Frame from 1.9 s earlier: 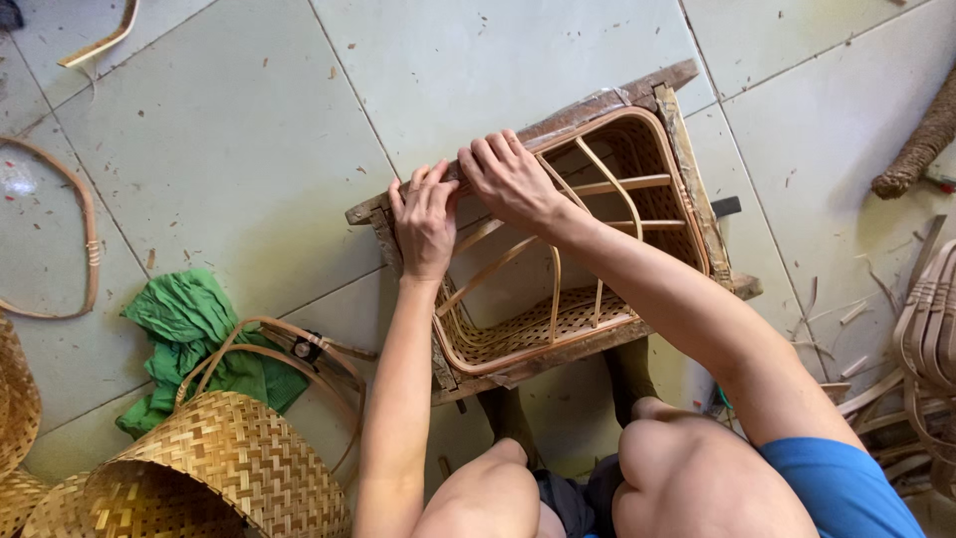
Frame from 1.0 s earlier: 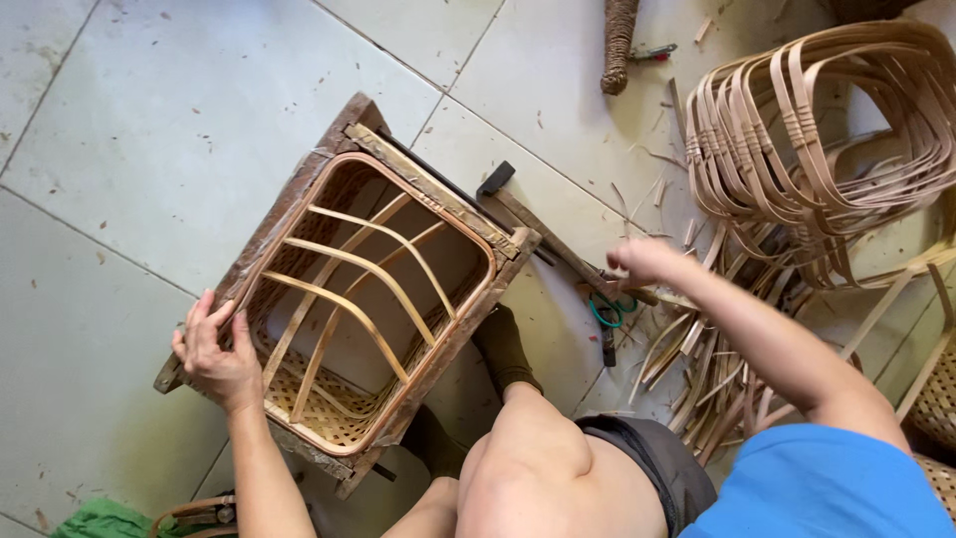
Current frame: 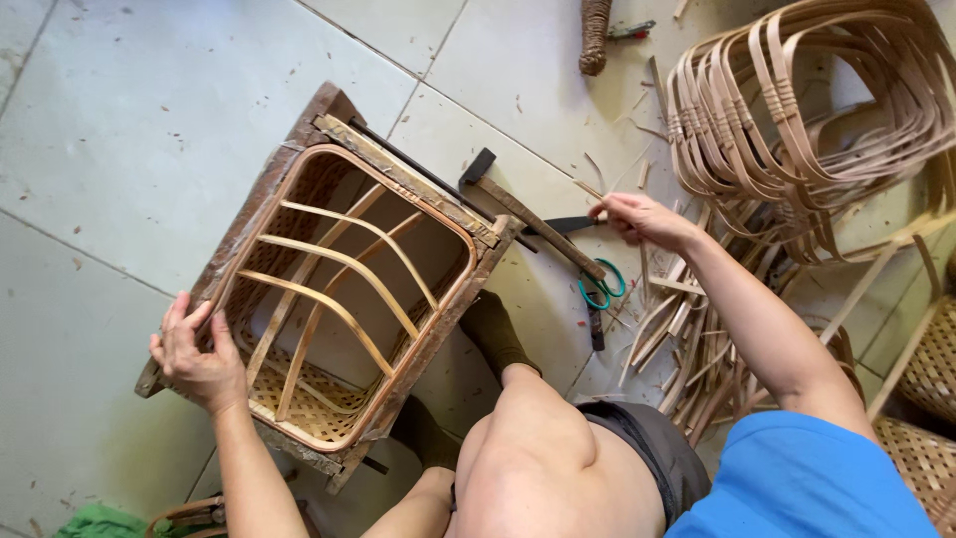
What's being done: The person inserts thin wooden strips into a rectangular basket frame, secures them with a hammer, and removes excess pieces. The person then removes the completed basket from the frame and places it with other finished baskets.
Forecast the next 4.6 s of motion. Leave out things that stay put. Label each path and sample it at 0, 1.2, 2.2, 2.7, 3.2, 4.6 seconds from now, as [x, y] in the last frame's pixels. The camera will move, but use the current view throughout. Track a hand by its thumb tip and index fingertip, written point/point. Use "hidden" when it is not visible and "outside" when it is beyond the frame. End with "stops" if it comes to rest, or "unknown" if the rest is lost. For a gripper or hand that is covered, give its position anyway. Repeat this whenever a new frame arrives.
hammer with wooden handle: [523, 212] [523, 212] [523, 212] [523, 212] [523, 212] [515, 149]
thin pale bamboo strip: hidden [701, 302] [340, 346] [367, 332] [370, 336] [326, 319]
curved brown bamboo strip: [600, 199] [630, 195] [551, 234] stops
left hand: [218, 315]/[211, 311] [220, 310]/[215, 307] [212, 311]/[207, 307] [217, 313]/[211, 310] [214, 313]/[210, 313] [209, 363]/[144, 394]
right hand: [607, 197]/[594, 217] [667, 246]/[666, 237] [220, 296]/[226, 295] [264, 295]/[272, 294] [263, 295]/[269, 294] [523, 167]/[524, 149]

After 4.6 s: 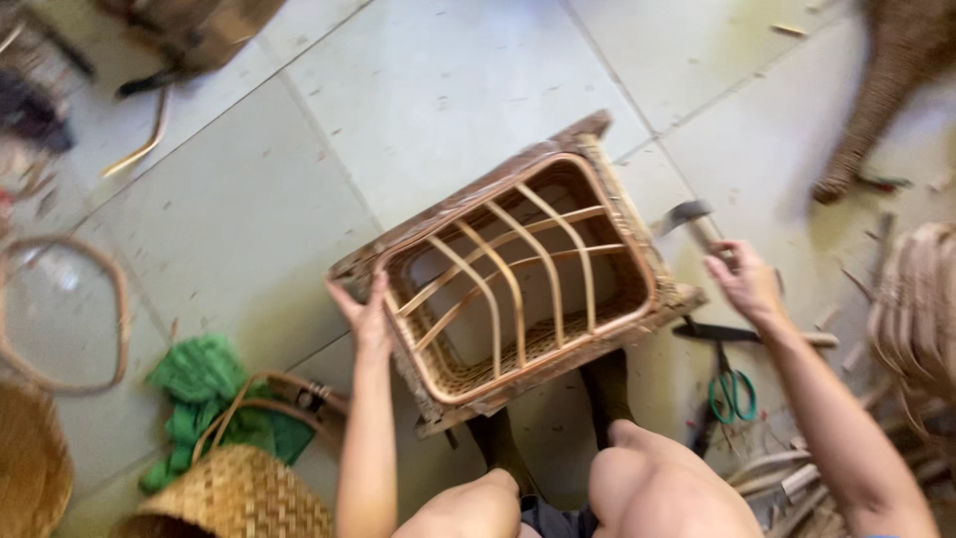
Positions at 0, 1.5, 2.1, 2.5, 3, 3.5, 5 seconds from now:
wooden frame holding a woven basket: [511, 276] [511, 276] [511, 276] [511, 276] [511, 276] [511, 276] [534, 278]
hammer with wooden handle: [710, 242] [557, 179] [659, 229] [713, 332] [600, 378] [564, 381] [704, 173]
left hand: [386, 275]/[325, 269] [411, 243]/[421, 228] [411, 245]/[422, 231] [411, 290]/[384, 254] [428, 377]/[405, 348] [425, 378]/[406, 352] [410, 346]/[402, 316]
right hand: [709, 262]/[718, 247] [583, 209]/[570, 164] [677, 272]/[679, 229] [722, 365]/[724, 327] [657, 406]/[621, 363] [616, 408]/[576, 371] [684, 196]/[690, 176]

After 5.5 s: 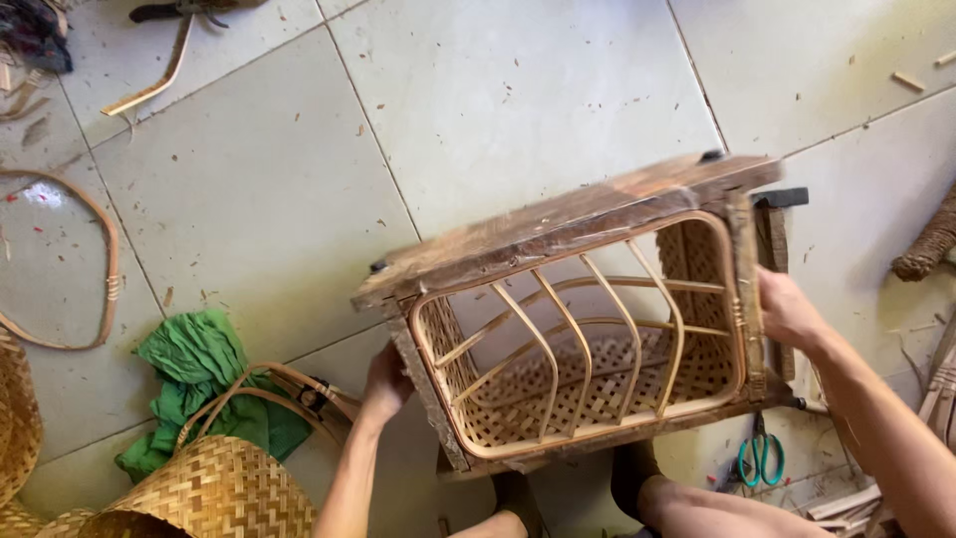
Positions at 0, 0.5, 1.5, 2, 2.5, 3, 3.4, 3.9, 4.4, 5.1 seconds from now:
wooden frame holding a woven basket: [580, 321] [629, 301] [560, 278] [569, 283] stops
hammer with wooden handle: [777, 262] [787, 249] [807, 226] [843, 327] [671, 348] [621, 390] [548, 370] [502, 356] [546, 308] [533, 314]
left hand: [416, 371]/[416, 335] [394, 343]/[387, 324] [435, 284]/[383, 256] [437, 290]/[385, 265] [439, 289]/[387, 266] [435, 283]/[385, 255] [432, 277]/[385, 253] [428, 281]/[392, 262] [420, 289]/[389, 265] [420, 285]/[385, 265]
right hand: [731, 306]/[725, 287] [790, 259]/[793, 253] [782, 222]/[801, 210] [844, 364]/[849, 373] [637, 346]/[661, 354] [560, 385]/[575, 383] [512, 379]/[523, 373] [462, 343]/[473, 346] [463, 301]/[468, 308] [504, 296]/[506, 319]

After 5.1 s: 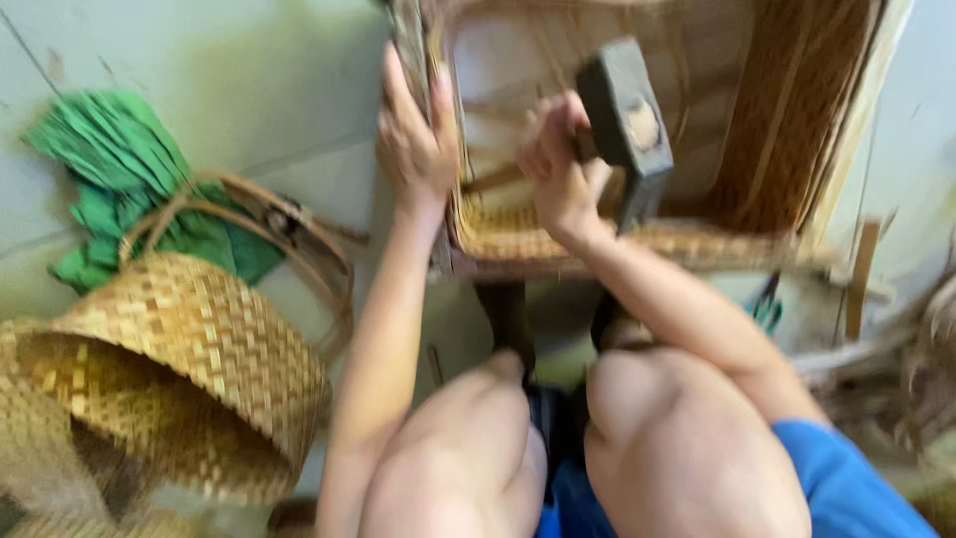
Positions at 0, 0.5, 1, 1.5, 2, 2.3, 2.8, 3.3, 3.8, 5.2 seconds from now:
wooden frame holding a woven basket: [650, 112] [650, 112] [613, 145] [581, 160] [642, 154] [642, 154] [642, 154] [642, 154] [607, 152] [615, 157]
hammer with wooden handle: [595, 138] [565, 17] outside [865, 160] [875, 180] stops
left hand: [434, 77]/[384, 41] [440, 78]/[388, 42] [377, 109]/[373, 90] [402, 160]/[396, 126] [599, 59]/[611, 32] [595, 39]/[604, 18] [602, 32]/outside [597, 58]/outside [416, 170]/[414, 124] [503, 55]/[507, 1]
right hand: [547, 114]/[543, 150] outside outside [882, 155]/[917, 148] [674, 53]/[663, 14] [637, 39]/[651, 18] [654, 41]/outside [668, 34]/outside [788, 149]/[796, 129] [799, 173]/[796, 145]

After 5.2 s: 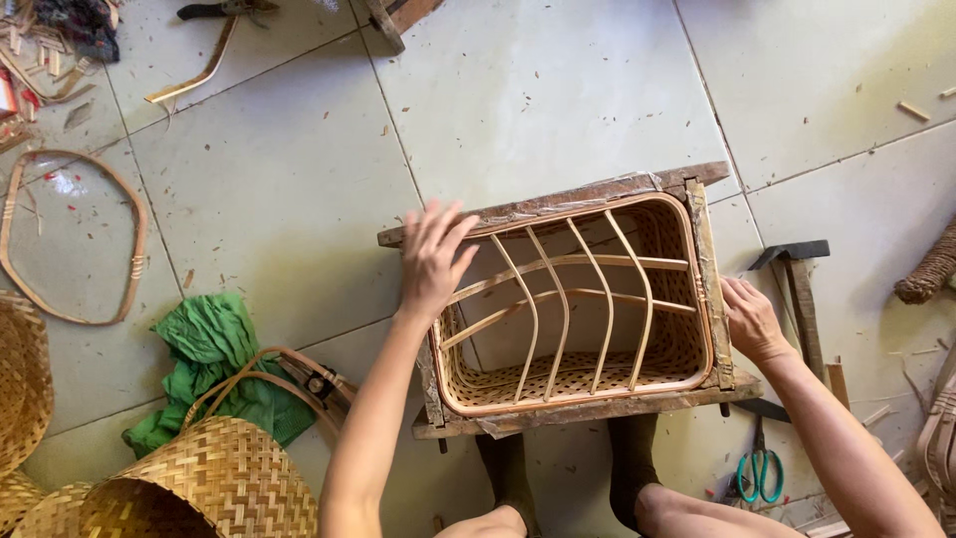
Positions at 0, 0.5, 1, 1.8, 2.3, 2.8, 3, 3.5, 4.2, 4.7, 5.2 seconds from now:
wooden frame holding a woven basket: [568, 306] [577, 315] [592, 320] [575, 303] [567, 288] stops
thin pale bamboo strip: [532, 306] [541, 327] [556, 344] [550, 312] [543, 351] [811, 479] [788, 484] [741, 418] stops
flat light bamboo strip: hidden hidden hidden hidden hidden hidden outside [840, 519] outside outside [531, 326]
left hand: [473, 250]/[470, 223] [479, 265]/[458, 232] [497, 288]/[474, 257] [489, 249]/[483, 242] [486, 254]/[483, 247] [471, 227]/[470, 222] [471, 221]/[466, 218] [468, 224]/[466, 217] [460, 217]/[461, 207] [462, 225]/[462, 219] [474, 229]/[467, 224]
right hand: [718, 304]/[708, 284] [741, 297]/[724, 266] [740, 306]/[732, 275] [635, 288]/[601, 255] [505, 272]/[510, 246] [847, 355]/[851, 337] [824, 426]/[827, 412] [808, 511]/[808, 520] outside outside [505, 223]/[505, 220]

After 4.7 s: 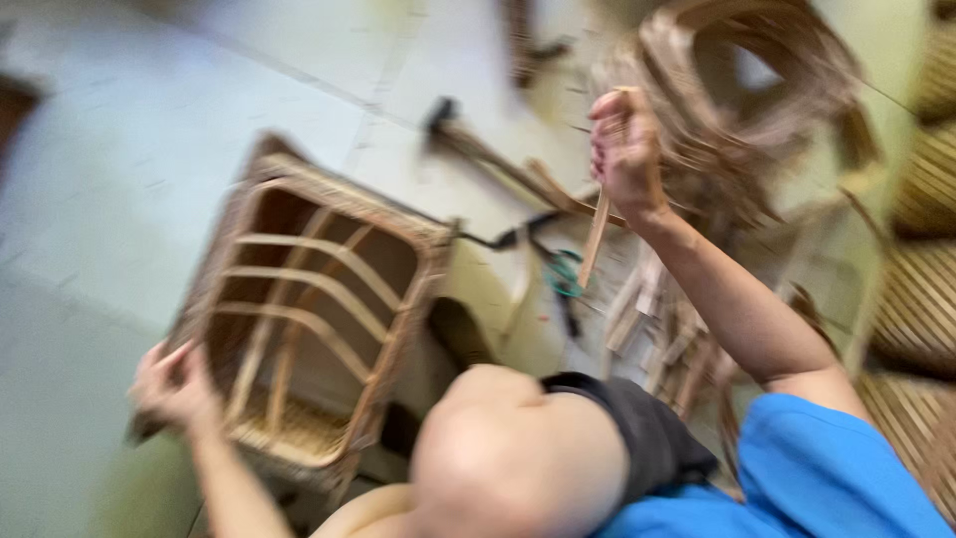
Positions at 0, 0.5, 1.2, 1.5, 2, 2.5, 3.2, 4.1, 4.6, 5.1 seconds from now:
flat light bamboo strip: [600, 217] [274, 385] [303, 381] [300, 375] [498, 279] [535, 257] stops
narrow tan bamboo strip: hidden hidden hidden hidden hidden hidden [649, 288] [635, 283] [309, 356] [266, 426]
yellowish bamboo strip: hidden hidden hidden hidden hidden hidden hidden [567, 177] [532, 204] [532, 204]
left hand: [197, 350]/[189, 347] [188, 351]/[178, 355] [184, 354]/[175, 358] [186, 352]/[176, 355] [190, 367]/[188, 369] [182, 369]/[176, 375] [178, 375]/[171, 374] [180, 369]/[175, 374] [190, 371]/[182, 375] [180, 375]/[169, 377]
right hand: [615, 103]/[598, 116] [179, 335]/[186, 329] [233, 348]/[230, 339] [224, 348]/[220, 334] [480, 170]/[458, 182] [630, 190]/[643, 178] [644, 229]/[647, 223] [615, 224]/[616, 221] [255, 276]/[244, 270] [190, 365]/[203, 367]

